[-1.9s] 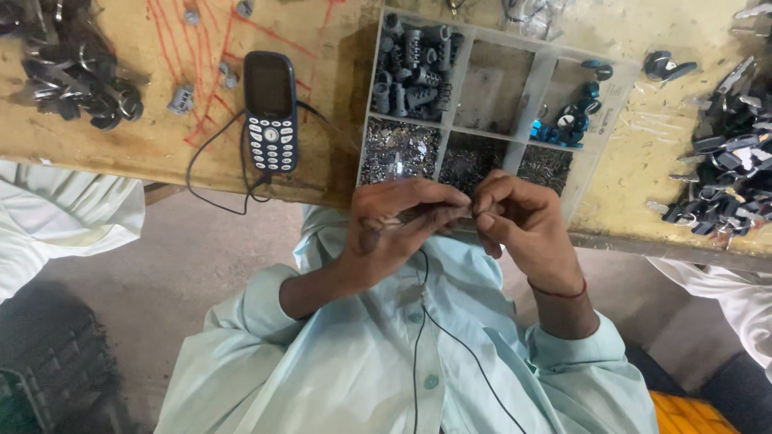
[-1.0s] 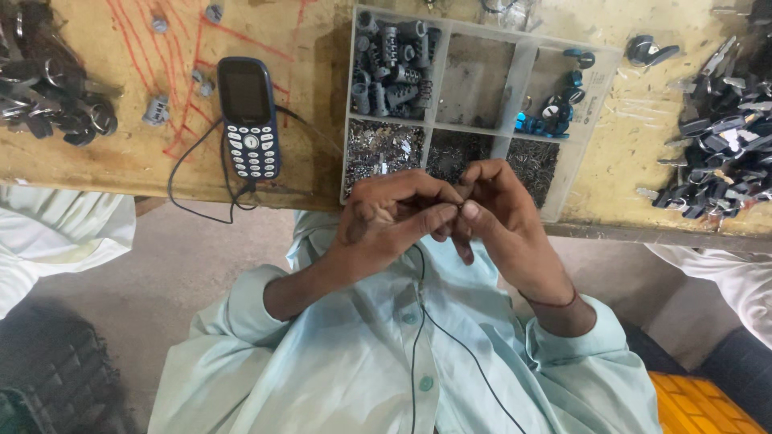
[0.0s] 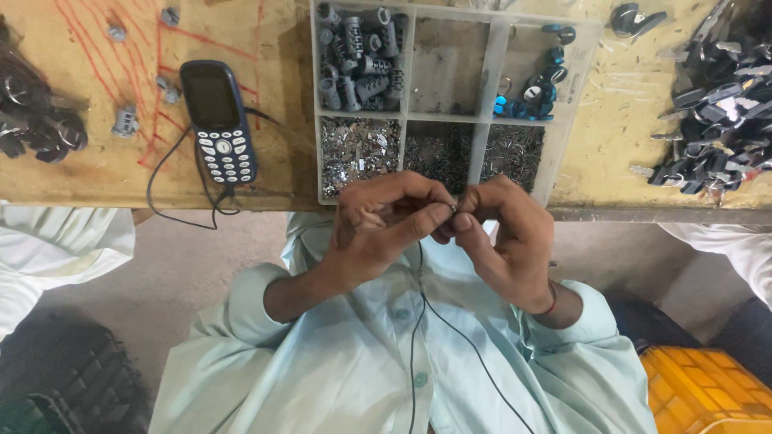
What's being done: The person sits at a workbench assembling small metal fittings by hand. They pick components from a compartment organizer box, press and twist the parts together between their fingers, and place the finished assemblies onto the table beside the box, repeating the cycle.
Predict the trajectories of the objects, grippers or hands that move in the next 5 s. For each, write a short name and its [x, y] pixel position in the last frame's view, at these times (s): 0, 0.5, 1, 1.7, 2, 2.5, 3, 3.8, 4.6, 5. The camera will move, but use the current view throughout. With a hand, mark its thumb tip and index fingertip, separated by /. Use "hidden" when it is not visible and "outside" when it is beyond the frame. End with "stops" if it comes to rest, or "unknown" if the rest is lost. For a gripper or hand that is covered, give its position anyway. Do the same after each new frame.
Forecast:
gray lock cylinder: hidden hidden [397, 58] [445, 197] [441, 202] [434, 213] [430, 206] [440, 209] stops
left hand: [437, 210]/[446, 205] [434, 240]/[442, 232] [424, 197]/[429, 191] [435, 209]/[426, 205] [432, 207]/[421, 198] [417, 215]/[410, 207] [415, 214]/[409, 207] [437, 224]/[435, 184] [415, 212]/[414, 201] [417, 209]/[411, 203]
right hand: [467, 218]/[471, 208] [451, 233]/[460, 209] [397, 70]/[405, 49] [472, 190]/[444, 174] [473, 203]/[445, 182] [449, 216]/[440, 195] [455, 200]/[440, 194] [433, 206]/[445, 184] [443, 221]/[448, 198] [437, 212]/[449, 193]

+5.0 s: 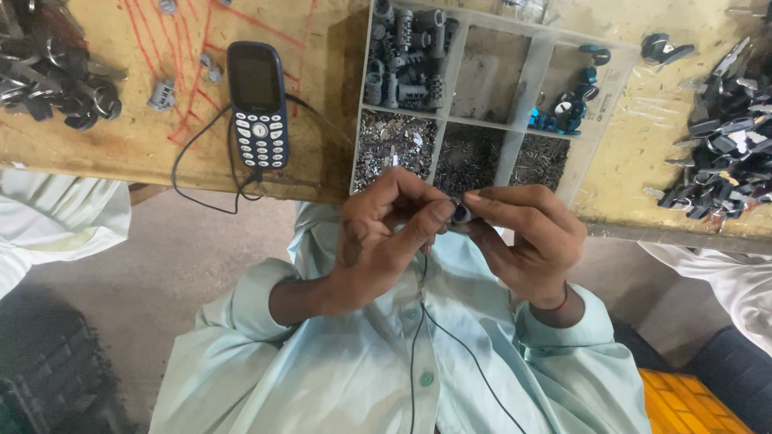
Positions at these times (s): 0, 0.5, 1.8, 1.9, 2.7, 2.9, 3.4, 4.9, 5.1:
gray lock cylinder: [461, 213] [464, 215] [466, 217] [466, 216] [465, 215] [465, 213] [415, 219] hidden [459, 240]
left hand: [444, 211]/[436, 206] [445, 210]/[443, 208] [448, 217]/[438, 218] [450, 218]/[437, 219] [447, 215]/[441, 208] [449, 215]/[439, 205] [445, 208]/[448, 191] [471, 256]/[492, 228] [468, 251]/[483, 225]
right hand: [460, 216]/[477, 198] [456, 213]/[472, 195] [474, 212]/[473, 196] [470, 214]/[472, 198] [471, 210]/[474, 195] [476, 205]/[477, 192] [512, 176]/[503, 160] [475, 248]/[476, 207] [509, 241]/[495, 193]

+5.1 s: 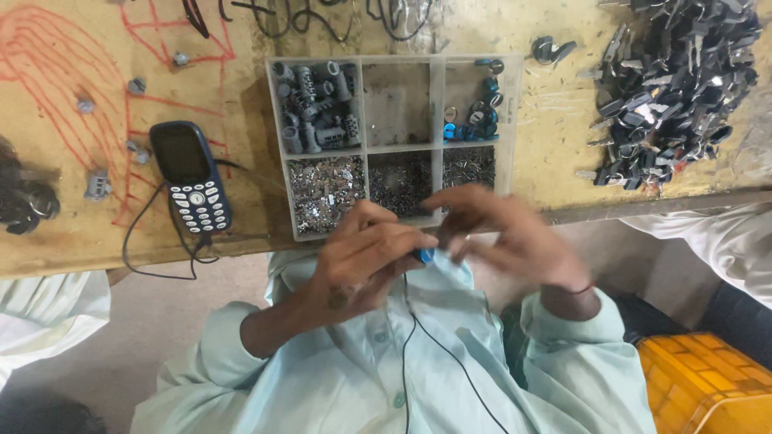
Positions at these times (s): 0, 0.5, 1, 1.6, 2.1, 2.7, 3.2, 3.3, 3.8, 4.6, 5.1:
gray lock cylinder: [413, 256] [398, 210] [403, 225] [420, 258] [417, 262] [413, 267] [527, 119] stops
blue lock cap: [426, 256] [410, 209] [416, 226] [432, 253] [431, 258] [429, 264] [530, 131] stops
pair of black-headed keys on a ring: hidden [634, 101] [604, 156] [446, 249] [456, 255] [439, 267] [534, 152] stops
left hand: [420, 265]/[424, 239] [406, 220]/[405, 196] [410, 235]/[411, 208] [413, 267]/[423, 241] [434, 282]/[436, 250] [433, 283]/[407, 221] [332, 213]/[322, 196] [324, 226]/[325, 206] [347, 226]/[332, 220] [323, 206]/[320, 196] [337, 220]/[312, 218]
right hand: [458, 247]/[433, 206] [629, 109]/[648, 86] [625, 149]/[597, 150] [443, 251]/[435, 232] [463, 257]/[452, 226] [441, 354]/[438, 231] [545, 147]/[537, 132] [480, 165]/[475, 160] [408, 199]/[409, 189] [409, 198]/[411, 187] [414, 198]/[413, 183]

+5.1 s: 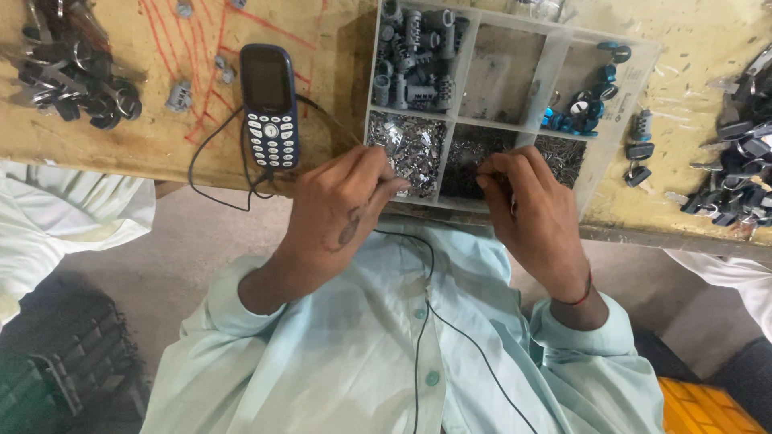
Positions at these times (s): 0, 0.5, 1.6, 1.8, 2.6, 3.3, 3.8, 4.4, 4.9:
left hand: [403, 187]/[380, 180] [420, 202]/[426, 188] [459, 219]/[466, 203] [459, 221]/[473, 202] [470, 226]/[472, 211] [474, 232]/[481, 220] [459, 249]/[463, 236] [454, 226]/[459, 213] [465, 218]/[460, 216]
right hand: [485, 182]/[490, 166] [504, 186]/[498, 184] [482, 212]/[466, 215] [488, 216]/[474, 217] [541, 186]/[554, 180] [493, 236]/[506, 226] [501, 202]/[498, 185] [516, 153]/[477, 127] [502, 200]/[488, 185]

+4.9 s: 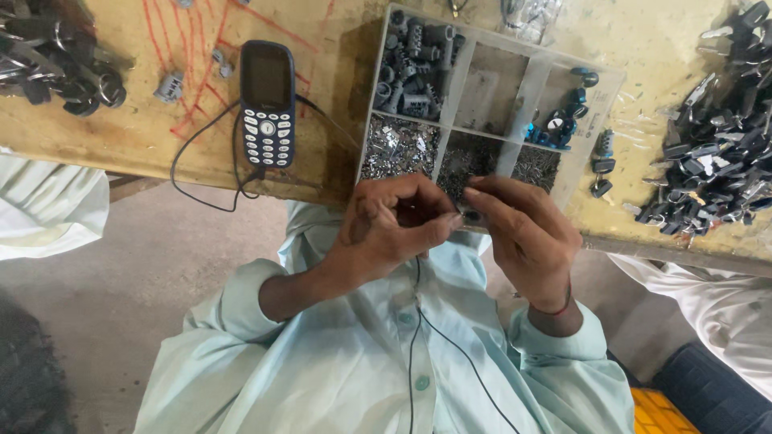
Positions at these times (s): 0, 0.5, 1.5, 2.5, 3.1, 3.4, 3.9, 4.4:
gray lock cylinder: [606, 141] [606, 141] [606, 141] [606, 141] [606, 141] [606, 141] [463, 182] [476, 199]
blue lock cap: [604, 154] [604, 154] [604, 154] [604, 154] [604, 154] [604, 154] [480, 192] [480, 211]
pair of black-headed keys on a ring: [602, 176] [602, 176] [602, 176] [602, 176] [602, 176] [596, 183] [516, 210] [494, 245]
gray lock cylinder: [472, 217] [463, 221] [447, 232] [475, 220] [466, 225] [461, 227] [472, 228] [521, 284]
blue lock cap: hidden hidden hidden [491, 220] [470, 232] [472, 232] [487, 231] [515, 272]
left hand: [453, 223]/[446, 222] [452, 226]/[440, 223] [443, 230]/[440, 209] [446, 236]/[465, 223] [467, 241]/[487, 212] [470, 240]/[481, 217] [455, 224]/[477, 204] [465, 263]/[460, 248]
right hand: [484, 208]/[475, 192] [479, 218]/[469, 203] [434, 233]/[451, 203] [497, 229]/[501, 205] [464, 224]/[468, 197] [596, 205]/[626, 189] [508, 223]/[566, 224] [499, 297]/[498, 233]

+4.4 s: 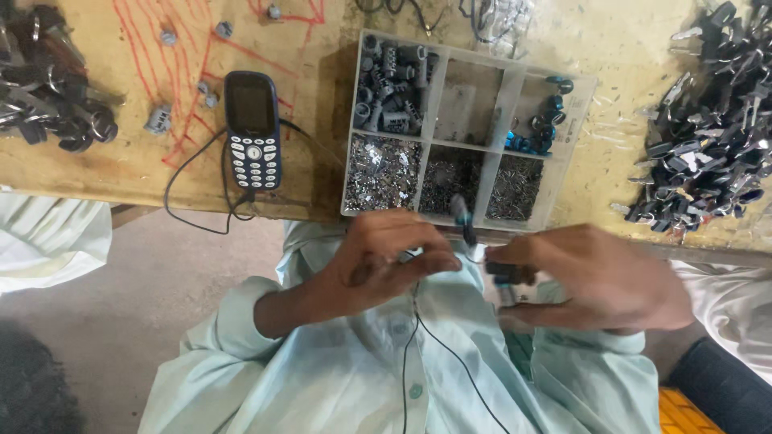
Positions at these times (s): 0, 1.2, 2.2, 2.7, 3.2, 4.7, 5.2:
gray lock cylinder: hidden hidden hidden hidden hidden [410, 88] [462, 208]
left hand: [454, 272]/[448, 257] [427, 206]/[434, 196] [445, 241]/[457, 228] [437, 230]/[441, 223] [439, 232]/[437, 225] [437, 234]/[442, 228] [439, 220]/[437, 216]
right hand: [489, 303]/[483, 241] [462, 210]/[455, 210] [463, 238]/[464, 227] [465, 217]/[474, 201] [522, 197]/[526, 193] [416, 89]/[421, 73] [480, 203]/[456, 189]

